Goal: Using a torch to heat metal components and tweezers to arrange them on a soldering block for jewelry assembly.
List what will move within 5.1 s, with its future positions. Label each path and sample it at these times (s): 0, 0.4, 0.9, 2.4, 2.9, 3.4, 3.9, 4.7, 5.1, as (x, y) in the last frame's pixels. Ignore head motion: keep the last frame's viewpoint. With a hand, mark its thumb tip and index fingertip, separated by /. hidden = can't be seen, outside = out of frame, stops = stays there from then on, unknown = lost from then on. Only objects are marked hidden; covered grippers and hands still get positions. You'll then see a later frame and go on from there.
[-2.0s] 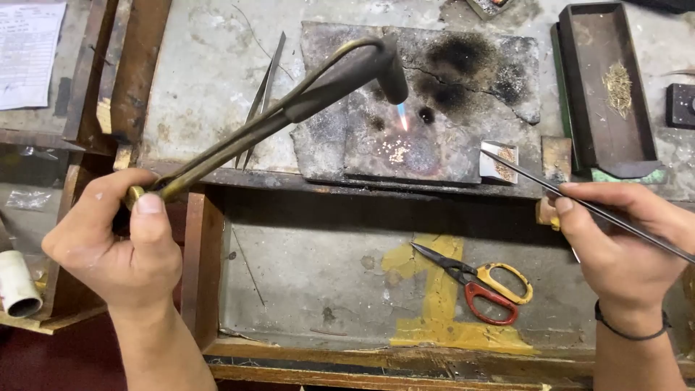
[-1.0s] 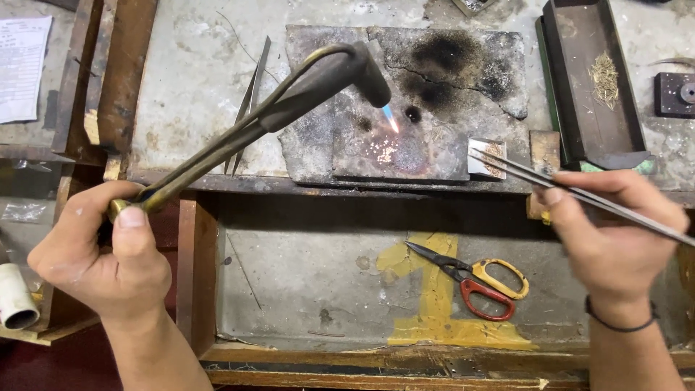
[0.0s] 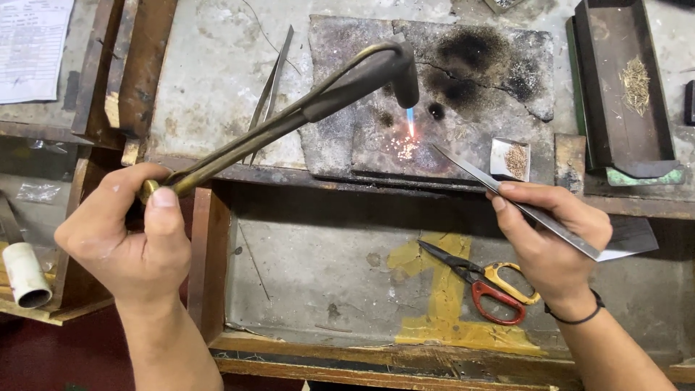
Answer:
brass gas torch with black head: (298, 116) (303, 116) (307, 116) (315, 120) (311, 120) (304, 117) stops
long steel tweezers: (515, 201) (505, 202) (505, 203) (509, 207) (543, 214) (592, 170) (593, 166) (579, 174) (544, 175)
left hand: (159, 187)/(167, 177) (161, 187)/(168, 176) (163, 186)/(173, 176) (174, 187)/(182, 177) stops
right hand: (495, 195)/(507, 185) (490, 197)/(499, 191) (491, 199)/(500, 193) (493, 201)/(500, 199) (512, 195)/(523, 190) (572, 163)/(577, 156) (564, 162)/(570, 154) (550, 166)/(554, 164) (518, 168)/(521, 164)

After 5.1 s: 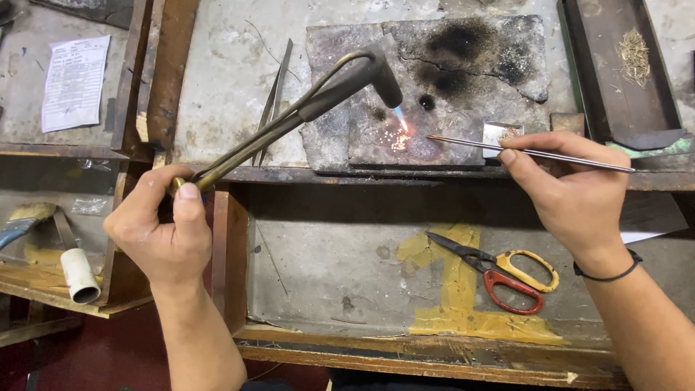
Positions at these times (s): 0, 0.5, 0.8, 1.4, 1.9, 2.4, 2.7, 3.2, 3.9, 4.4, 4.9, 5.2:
brass gas torch with black head: (295, 117) (299, 118) (300, 118) (307, 117) (306, 118) (303, 117) (305, 117) (274, 107) (265, 111) (269, 112) stops
long steel tweezers: (531, 153) (517, 149) (513, 151) (513, 153) (512, 152) (514, 153) (514, 153) (513, 152) (615, 142) (614, 143) (612, 143) (600, 135)
left hand: (184, 185)/(192, 175) (187, 184)/(196, 175) (188, 184)/(196, 174) (195, 182)/(202, 173) (193, 183)/(203, 172) (189, 183)/(198, 172) (191, 183)/(201, 173) (166, 186)/(174, 175) stops
right hand: (506, 149)/(508, 145) (495, 144)/(495, 143) (493, 145)/(493, 143) (490, 148)/(492, 142) (490, 147)/(492, 144) (491, 148)/(493, 142) (490, 149)/(493, 143) (491, 146)/(493, 143) (608, 140)/(615, 135) (606, 141)/(612, 136) (606, 141)/(610, 137) (600, 139)/(611, 127)

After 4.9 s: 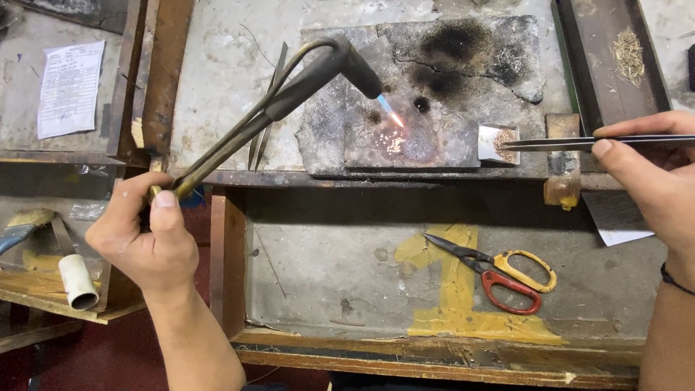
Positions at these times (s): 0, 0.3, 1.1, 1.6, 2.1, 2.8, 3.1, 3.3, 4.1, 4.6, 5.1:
brass gas torch with black head: (265, 117) (268, 117) (272, 118) (275, 117) (280, 117) (287, 117) (287, 117) (288, 119) (286, 119) (286, 119) (278, 119)
long steel tweezers: (608, 143) (596, 136) (547, 148) (548, 147) (517, 161) (502, 165) (503, 165) (502, 167) (511, 169) (525, 168) (532, 168)
left hand: (162, 195)/(173, 181) (162, 193)/(174, 180) (165, 193)/(175, 180) (164, 191)/(176, 181) (168, 190)/(179, 181) (177, 188)/(187, 179) stops
right hand: (601, 141)/(605, 137) (595, 140)/(606, 128) (520, 143)/(523, 137) (521, 146)/(526, 140) (494, 157)/(498, 152) (481, 161)/(484, 155) (484, 160)/(485, 155) (482, 161)/(484, 156) (488, 164)/(493, 159) (500, 161)/(506, 158) (506, 159)/(512, 154)

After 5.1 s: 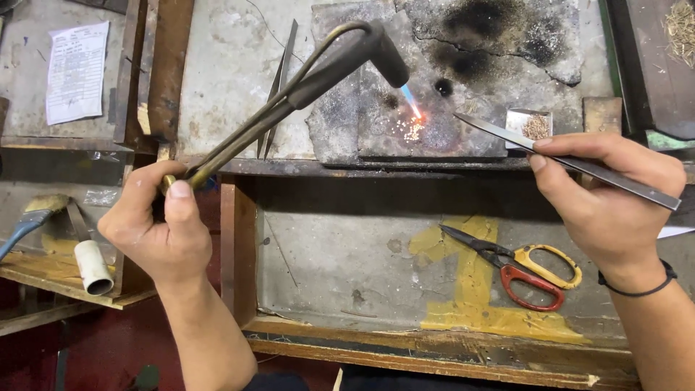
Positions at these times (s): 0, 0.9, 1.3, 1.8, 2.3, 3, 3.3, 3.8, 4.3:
brass gas torch with black head: (286, 105) (283, 103) (285, 103) (289, 105) (286, 105) (290, 105) (294, 106) (292, 106) (266, 102)
long steel tweezers: (566, 160) (533, 162) (526, 162) stops
left hand: (176, 184)/(186, 170) (173, 184)/(182, 169) (173, 184)/(183, 172) (176, 183)/(186, 169) (175, 185)/(184, 170) (177, 183)/(188, 169) (182, 182)/(191, 170) (182, 182)/(191, 168) (161, 185)/(174, 170)
right hand: (537, 149)/(543, 144) (508, 154)/(514, 152) (504, 153)/(505, 150) (504, 153)/(505, 149) (501, 155)/(505, 152) stops

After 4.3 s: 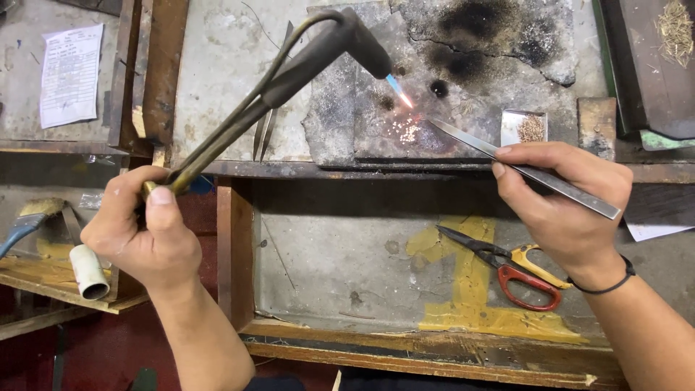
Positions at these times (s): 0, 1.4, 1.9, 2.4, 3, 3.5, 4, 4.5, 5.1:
brass gas torch with black head: (261, 104) (240, 143) (232, 143) (224, 132) (230, 135) (232, 138) (237, 136) (233, 133) (239, 131)
long steel tweezers: (522, 167) (642, 182) (648, 166) (603, 120) (591, 103) (583, 84) (593, 107) (596, 107) (583, 85)
left hand: (155, 189)/(168, 173) (166, 193)/(170, 180) (160, 193)/(165, 179) (147, 192)/(157, 180) (149, 192)/(159, 180) (148, 194)/(158, 182) (144, 198)/(156, 184) (142, 202)/(153, 183) (145, 197)/(156, 182)
right hand: (499, 157)/(502, 156) (622, 182)/(634, 178) (628, 162)/(650, 148) (566, 116)/(576, 106) (554, 108)/(549, 101) (548, 90)/(547, 83) (551, 119)/(554, 109) (559, 116)/(562, 108) (549, 103)/(548, 91)

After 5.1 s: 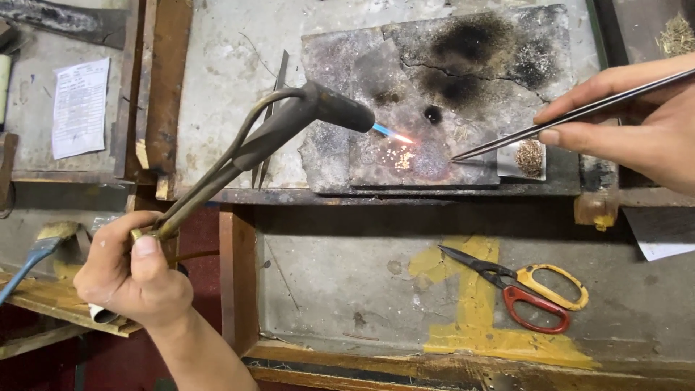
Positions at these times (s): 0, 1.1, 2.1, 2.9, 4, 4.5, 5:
brass gas torch with black head: (235, 165) (249, 145) (252, 152) stops
long steel tweezers: (576, 114) (523, 210) (509, 216) (513, 218) (502, 216) stops
left hand: (143, 237)/(155, 219) (147, 230)/(157, 208) (150, 229)/(165, 209) stops
right hand: (542, 133)/(541, 120) (495, 204)/(506, 197) (493, 210)/(500, 210) (488, 210)/(502, 212) (483, 217)/(493, 207) stops

